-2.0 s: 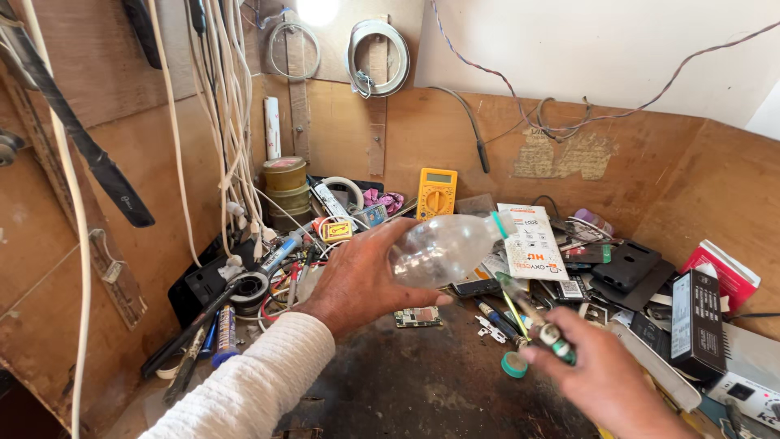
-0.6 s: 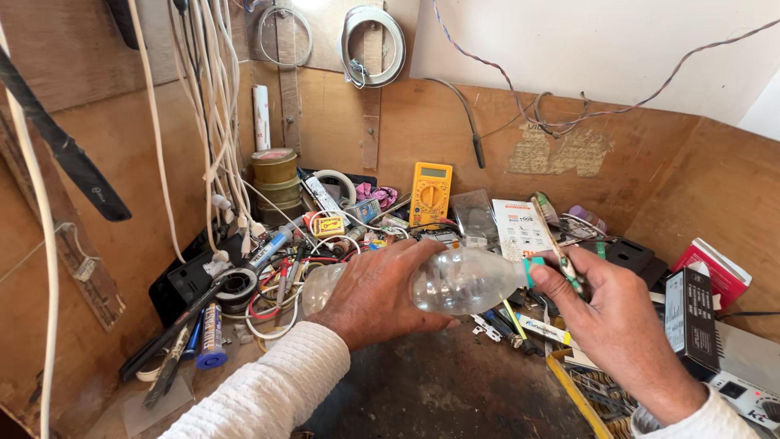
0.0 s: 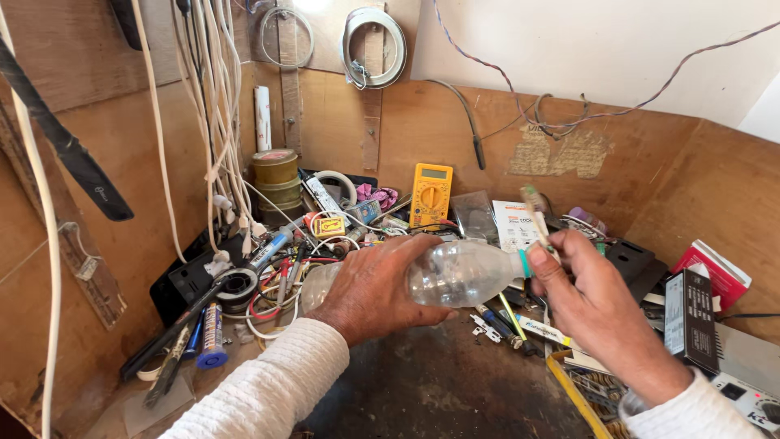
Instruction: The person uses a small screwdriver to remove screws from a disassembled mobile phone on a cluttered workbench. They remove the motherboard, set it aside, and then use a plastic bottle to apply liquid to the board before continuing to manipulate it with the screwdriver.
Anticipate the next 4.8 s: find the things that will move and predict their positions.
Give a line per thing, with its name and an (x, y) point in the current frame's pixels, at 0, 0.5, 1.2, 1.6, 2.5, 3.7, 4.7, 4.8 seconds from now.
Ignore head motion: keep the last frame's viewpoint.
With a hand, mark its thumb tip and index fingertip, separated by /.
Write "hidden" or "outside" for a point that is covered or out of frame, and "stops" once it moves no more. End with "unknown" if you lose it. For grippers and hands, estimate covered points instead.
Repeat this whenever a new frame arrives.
clear plastic bottle: (429, 276) (429, 277) (423, 273) (427, 268) (696, 166) (613, 199) stops
teal bottle cap: (529, 261) (523, 264) (516, 262) (514, 252) outside hidden (699, 102) (699, 102)
worn green and white toothbrush: (545, 238) (535, 234) (528, 236) (530, 224) (743, 217) hidden (497, 296) (486, 306)
small phone motherboard: (416, 319) (416, 319) (416, 319) (416, 319) (416, 319) (416, 319) (422, 308) (411, 296)
left hand: (449, 316)/(435, 242) (445, 314)/(436, 240) (439, 313)/(430, 239) (442, 308)/(427, 233) (515, 239)/(474, 204) (392, 287)/(384, 276) (426, 302)/(421, 297) (417, 292)/(413, 289)
right hand: (532, 252)/(538, 255) (529, 253)/(527, 268) (519, 249)/(521, 252) (530, 235)/(516, 259) (663, 209)/(691, 206) (660, 186)/(644, 194) (512, 305)/(496, 311) (497, 317)/(484, 315)

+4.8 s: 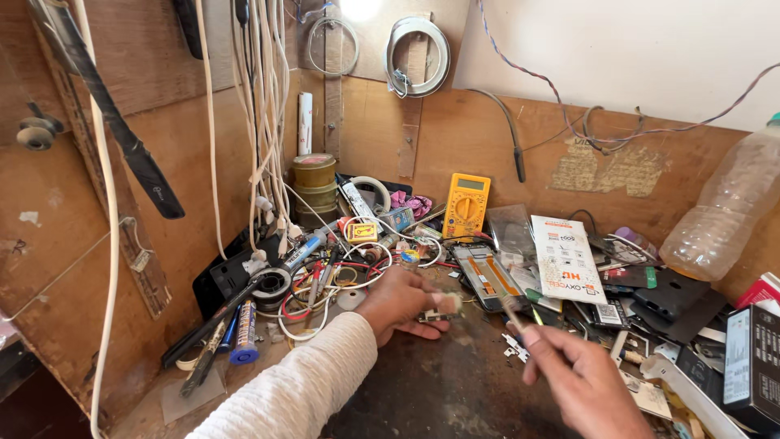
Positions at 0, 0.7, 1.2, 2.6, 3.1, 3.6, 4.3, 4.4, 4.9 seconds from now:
worn green and white toothbrush: (518, 324) (479, 320) (462, 318) (468, 318) (462, 323) (499, 317) (460, 321) (439, 327) (455, 319)
left hand: (446, 303)/(442, 300) (426, 298)/(433, 295) stops
right hand: (530, 336)/(516, 333) (486, 334)/(485, 309) (464, 349)/(458, 314) (479, 349)/(471, 314) (480, 349)/(471, 309) (499, 337)/(495, 307) (467, 355)/(454, 316) (460, 358)/(450, 319) (469, 358)/(457, 317)

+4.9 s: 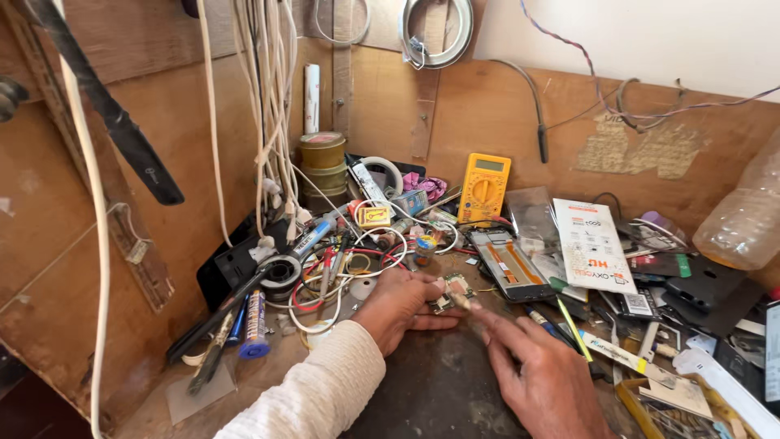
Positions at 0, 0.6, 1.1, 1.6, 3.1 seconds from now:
worn green and white toothbrush: (470, 307) (463, 310) (465, 311) (453, 317) (457, 309)

